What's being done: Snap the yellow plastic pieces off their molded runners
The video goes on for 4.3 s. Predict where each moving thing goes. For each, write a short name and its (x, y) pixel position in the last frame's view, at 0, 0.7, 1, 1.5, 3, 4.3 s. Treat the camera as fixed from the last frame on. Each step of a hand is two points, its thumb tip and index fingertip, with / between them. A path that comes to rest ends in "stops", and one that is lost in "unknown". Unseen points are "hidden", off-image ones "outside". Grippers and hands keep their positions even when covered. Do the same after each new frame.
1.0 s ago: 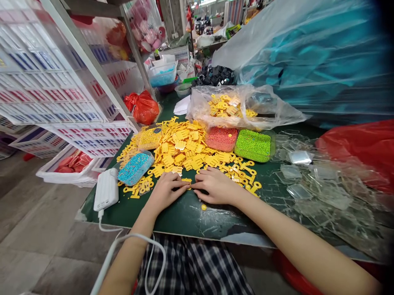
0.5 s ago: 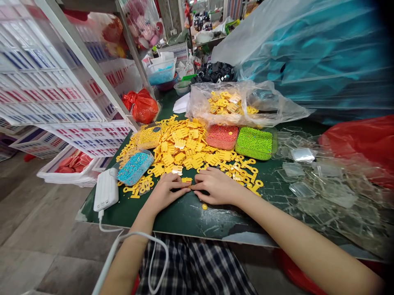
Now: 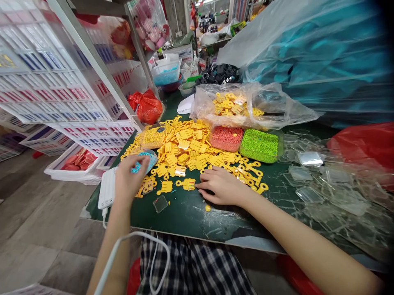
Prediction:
left hand: (148, 159)/(150, 161) (142, 163)/(139, 166) (181, 180)/(179, 181) (192, 190)/(192, 189) (192, 186)/(192, 186) (191, 189)/(191, 189)

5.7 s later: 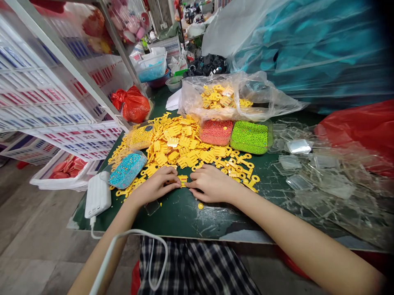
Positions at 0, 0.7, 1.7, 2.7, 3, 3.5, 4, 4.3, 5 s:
clear plastic square cover: hidden hidden hidden hidden hidden hidden hidden (257, 161) (185, 180)
left hand: (181, 184)/(181, 187) (180, 184)/(179, 186) (179, 173)/(180, 175) unknown
right hand: (190, 191)/(189, 189) (190, 192)/(189, 189) (191, 165)/(180, 170) (231, 142)/(215, 137) (237, 117)/(218, 119) (284, 138)/(288, 136) (288, 146)/(286, 142) (257, 164)/(259, 156) (185, 182)/(190, 172)

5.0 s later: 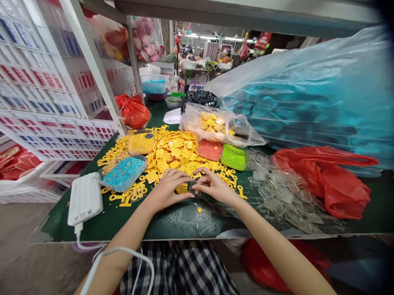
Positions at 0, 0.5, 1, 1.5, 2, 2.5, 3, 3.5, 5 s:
clear plastic square cover: (193, 184) (182, 186) (182, 187) (183, 187) hidden hidden hidden hidden hidden
left hand: (193, 194)/(194, 179) (182, 193)/(182, 183) (181, 194)/(181, 183) (182, 192)/(180, 185) (183, 185)/(182, 169) (176, 177)/(178, 174) (193, 183)/(194, 181) (188, 177)/(185, 177) (134, 154)/(133, 157)
right hand: (195, 184)/(196, 178) (184, 186)/(184, 180) (185, 192)/(185, 184) (185, 192)/(186, 186) (203, 134)/(203, 133) (214, 167)/(213, 166) (208, 175)/(212, 173) (200, 170)/(199, 166) (187, 187)/(189, 182)

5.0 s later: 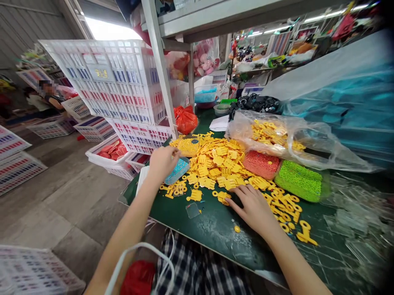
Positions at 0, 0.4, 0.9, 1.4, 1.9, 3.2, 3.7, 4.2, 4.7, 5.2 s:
left hand: (183, 155)/(181, 157) (179, 169)/(178, 167) (180, 168)/(179, 170) (203, 170)/(201, 170) (228, 195)/(228, 196) (226, 202)/(227, 197) (227, 201)/(225, 198) (227, 198)/(227, 194) (228, 199)/(229, 197) (229, 195)/(229, 196)
right hand: (227, 197)/(230, 193) (231, 197)/(232, 192) (226, 199)/(224, 194) (234, 195)/(236, 195) (228, 206)/(232, 196) unknown

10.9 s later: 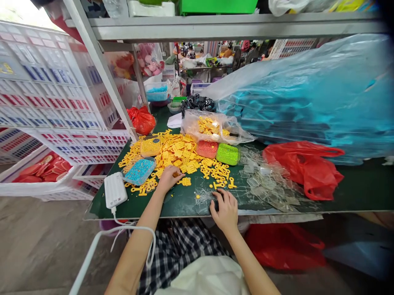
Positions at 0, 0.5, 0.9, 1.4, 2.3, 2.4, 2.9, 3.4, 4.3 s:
left hand: (186, 174)/(180, 176) (152, 175)/(149, 178) (144, 191)/(148, 196) (153, 175)/(152, 177) (141, 173)/(141, 174) (142, 173)/(141, 172) (155, 147)/(154, 149) (157, 149)/(155, 150) (189, 178)/(188, 180)
right hand: (214, 201)/(212, 194) (212, 200)/(214, 192) (210, 201)/(212, 192) (209, 198)/(212, 190) (213, 209)/(210, 208) (213, 209)/(210, 208) (214, 206)/(211, 205) (214, 204)/(210, 204) (192, 194)/(190, 178)

